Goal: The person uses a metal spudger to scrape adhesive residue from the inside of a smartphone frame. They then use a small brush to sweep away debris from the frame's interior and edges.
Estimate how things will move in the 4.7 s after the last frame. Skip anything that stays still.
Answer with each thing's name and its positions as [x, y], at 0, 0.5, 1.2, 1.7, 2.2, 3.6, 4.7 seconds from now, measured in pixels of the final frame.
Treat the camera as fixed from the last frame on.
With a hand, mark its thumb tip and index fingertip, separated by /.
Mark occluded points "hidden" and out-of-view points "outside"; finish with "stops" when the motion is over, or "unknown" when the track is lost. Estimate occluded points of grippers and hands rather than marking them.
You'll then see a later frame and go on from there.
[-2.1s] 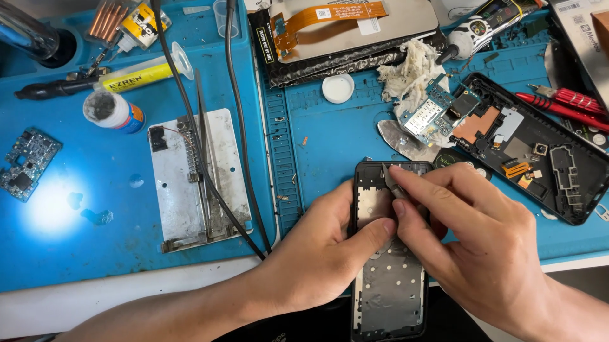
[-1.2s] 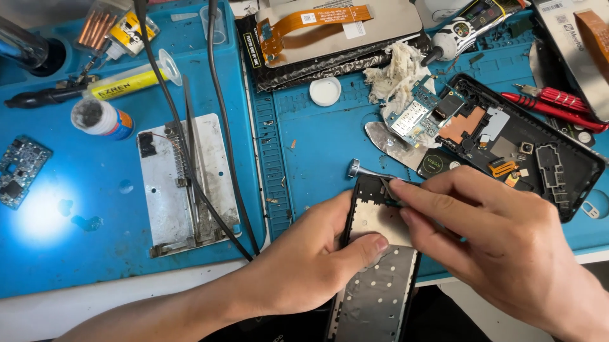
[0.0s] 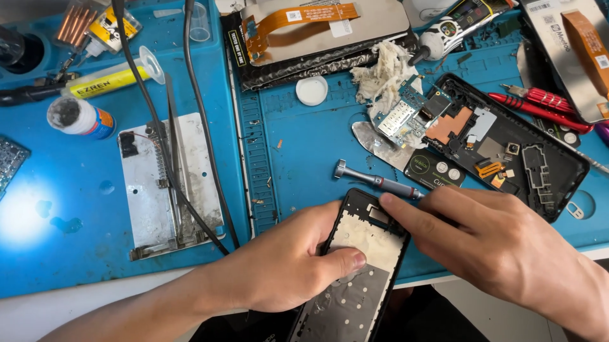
thin metal spudger: hidden hidden hidden hidden hidden [413, 196] [460, 251]
left hand: [368, 251]/[381, 237] [369, 255]/[387, 234] [367, 259]/[384, 247] [368, 257]/[385, 240] [366, 257]/[380, 243] [365, 262]/[375, 251] [375, 254]/[397, 228]
right hand: [413, 233]/[387, 194] [406, 235]/[382, 197] [421, 222]/[385, 184] [415, 233]/[378, 197] [411, 234]/[375, 199] [402, 200]/[385, 185] [467, 259]/[432, 225]

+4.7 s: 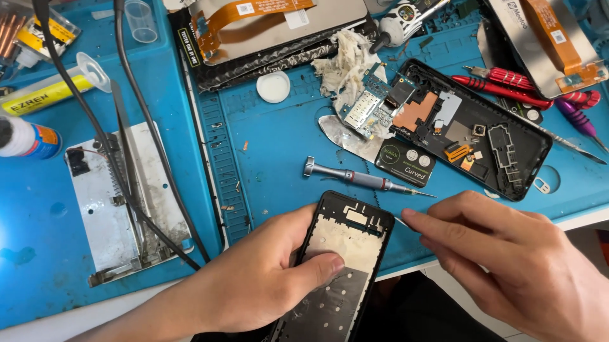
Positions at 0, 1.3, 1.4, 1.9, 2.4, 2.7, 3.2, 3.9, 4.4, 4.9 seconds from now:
thin metal spudger: [433, 239] [436, 246] [436, 246] [449, 244] [434, 246] [419, 240] [434, 244] [433, 241] [426, 238] [418, 235]
left hand: [347, 253]/[370, 222] [342, 259]/[358, 236] [343, 259]/[358, 235] [342, 259]/[358, 234] [341, 262]/[365, 234] [343, 258]/[365, 229] [340, 256]/[363, 229] [342, 251]/[361, 230] [342, 252]/[360, 230] [340, 253]/[356, 233]
right hand: [441, 246]/[404, 216] [425, 253]/[393, 222] [425, 253]/[392, 223] [421, 260]/[393, 224] [411, 261]/[386, 221] [410, 254]/[382, 216] [422, 255]/[389, 223] [417, 254]/[381, 215] [419, 247]/[375, 214] [421, 249]/[369, 211]

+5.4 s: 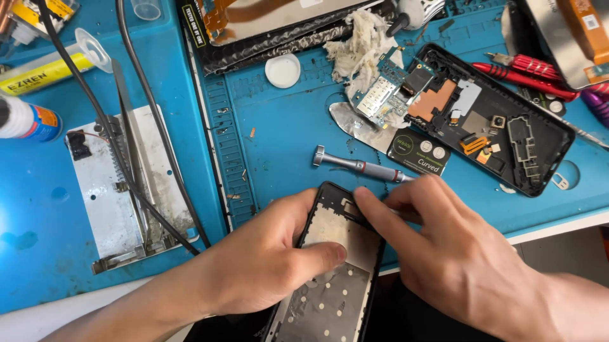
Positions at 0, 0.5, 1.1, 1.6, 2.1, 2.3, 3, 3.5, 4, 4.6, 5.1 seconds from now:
thin metal spudger: [411, 218] [398, 212] [423, 226] [412, 216] [399, 212] [398, 210] [394, 202] [415, 211] [408, 215] [401, 221] [396, 217]
left hand: [348, 246]/[360, 229] [350, 244]/[363, 231] [349, 241]/[366, 216] [348, 244]/[361, 225] [346, 247]/[355, 230] [345, 247]/[350, 232] [348, 255]/[362, 233] [353, 254]/[368, 223] [354, 248]/[364, 230] [353, 250]/[342, 240] [349, 251]/[335, 243]
right hand: [417, 230]/[365, 193] [380, 225]/[352, 186] [414, 233]/[375, 199] [402, 224]/[362, 192] [382, 218]/[351, 184] [359, 220]/[334, 178] [376, 200]/[360, 180] [394, 214]/[362, 182] [358, 206]/[345, 190] [349, 208]/[337, 192] [340, 216]/[331, 198]

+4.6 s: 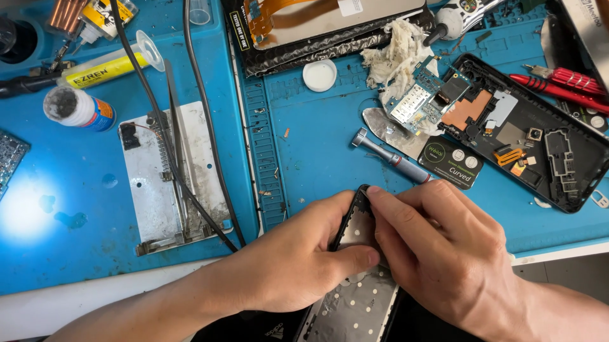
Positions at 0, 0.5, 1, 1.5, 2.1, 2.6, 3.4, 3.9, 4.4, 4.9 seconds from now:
black smartphone frame: [357, 271] [358, 271] [358, 272] [355, 272] [356, 272] [355, 270] [357, 271] [364, 234] stops
thin metal spudger: [435, 224] [431, 220] [432, 224] [430, 228] [429, 230] [431, 234] [429, 228] [417, 184] [390, 196] [390, 197]
left hand: [381, 251]/[371, 240] [378, 252]/[364, 242] [378, 251]/[375, 237] [378, 249]/[371, 238] [374, 248]/[378, 235] [374, 249]/[371, 238] [384, 252]/[386, 232] [327, 154]/[367, 169] [306, 142]/[360, 141] [308, 146]/[361, 142]
right hand: [381, 208]/[370, 192] [373, 215]/[366, 197] [373, 222]/[365, 201] [376, 213]/[365, 195] [367, 226]/[365, 203] [368, 228]/[364, 207] [368, 242]/[355, 213] [376, 186]/[331, 185] [324, 189]/[314, 189] [323, 201]/[316, 199]

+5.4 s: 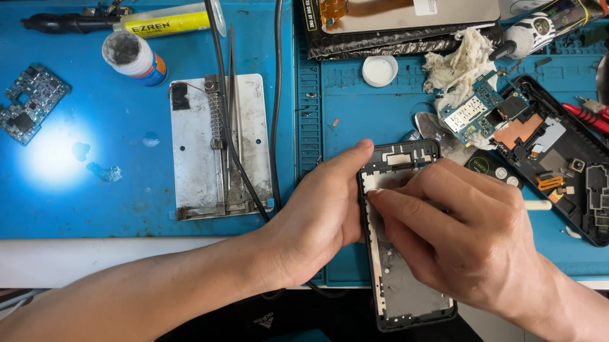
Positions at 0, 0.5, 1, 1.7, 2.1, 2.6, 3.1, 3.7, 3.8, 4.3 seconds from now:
black smartphone frame: [407, 236] [407, 232] [408, 236] [413, 228] [412, 226] [404, 233] [437, 209] [426, 218] [433, 218] [426, 220]
thin metal spudger: [457, 200] [455, 202] [455, 202] [465, 212] [511, 206] [542, 204] [568, 202] [550, 201] stops
left hand: [370, 140]/[416, 154] [368, 140]/[416, 147] [369, 143]/[417, 154] [375, 138]/[425, 154] [375, 138]/[425, 158] [364, 134]/[410, 150] [391, 112]/[421, 130] [377, 119]/[415, 133] [382, 119]/[418, 131] [381, 119]/[388, 125]
right hand: [385, 202]/[377, 196] [383, 201]/[374, 194] [383, 211]/[375, 200] [405, 225]/[394, 205] [462, 205]/[436, 179] [521, 198]/[507, 179] [524, 194]/[503, 166] [512, 195]/[498, 172] [505, 197]/[496, 173] [503, 194]/[493, 173]

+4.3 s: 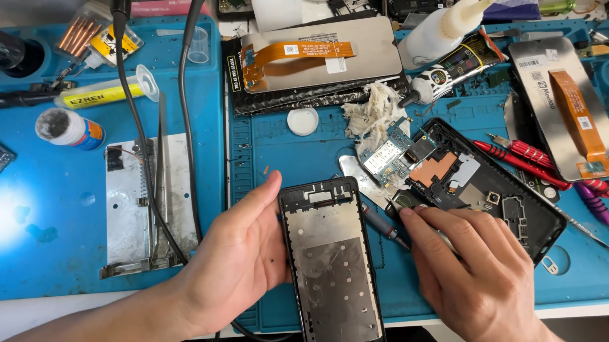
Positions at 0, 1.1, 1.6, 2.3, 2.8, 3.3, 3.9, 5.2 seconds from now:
black smartphone frame: [331, 266] [325, 266] [320, 268] [327, 272] [329, 270] [338, 270] [371, 288] [371, 267]
thin metal spudger: [449, 242] [433, 230] [437, 229] [440, 231] [444, 238] [472, 252] [507, 279] [334, 276]
left hand: [274, 177]/[304, 173] [264, 169]/[336, 189] [255, 168]/[336, 185] [270, 172]/[334, 178] [277, 175]/[341, 189] [285, 181]/[343, 191] [285, 214]/[307, 229] [299, 208]/[356, 220]
right hand: [413, 234]/[404, 214] [416, 225]/[406, 210] [415, 225]/[407, 210] [413, 228]/[403, 213] [415, 224]/[409, 215] [471, 249]/[461, 214] [456, 270]/[454, 235] [318, 250]/[315, 240]

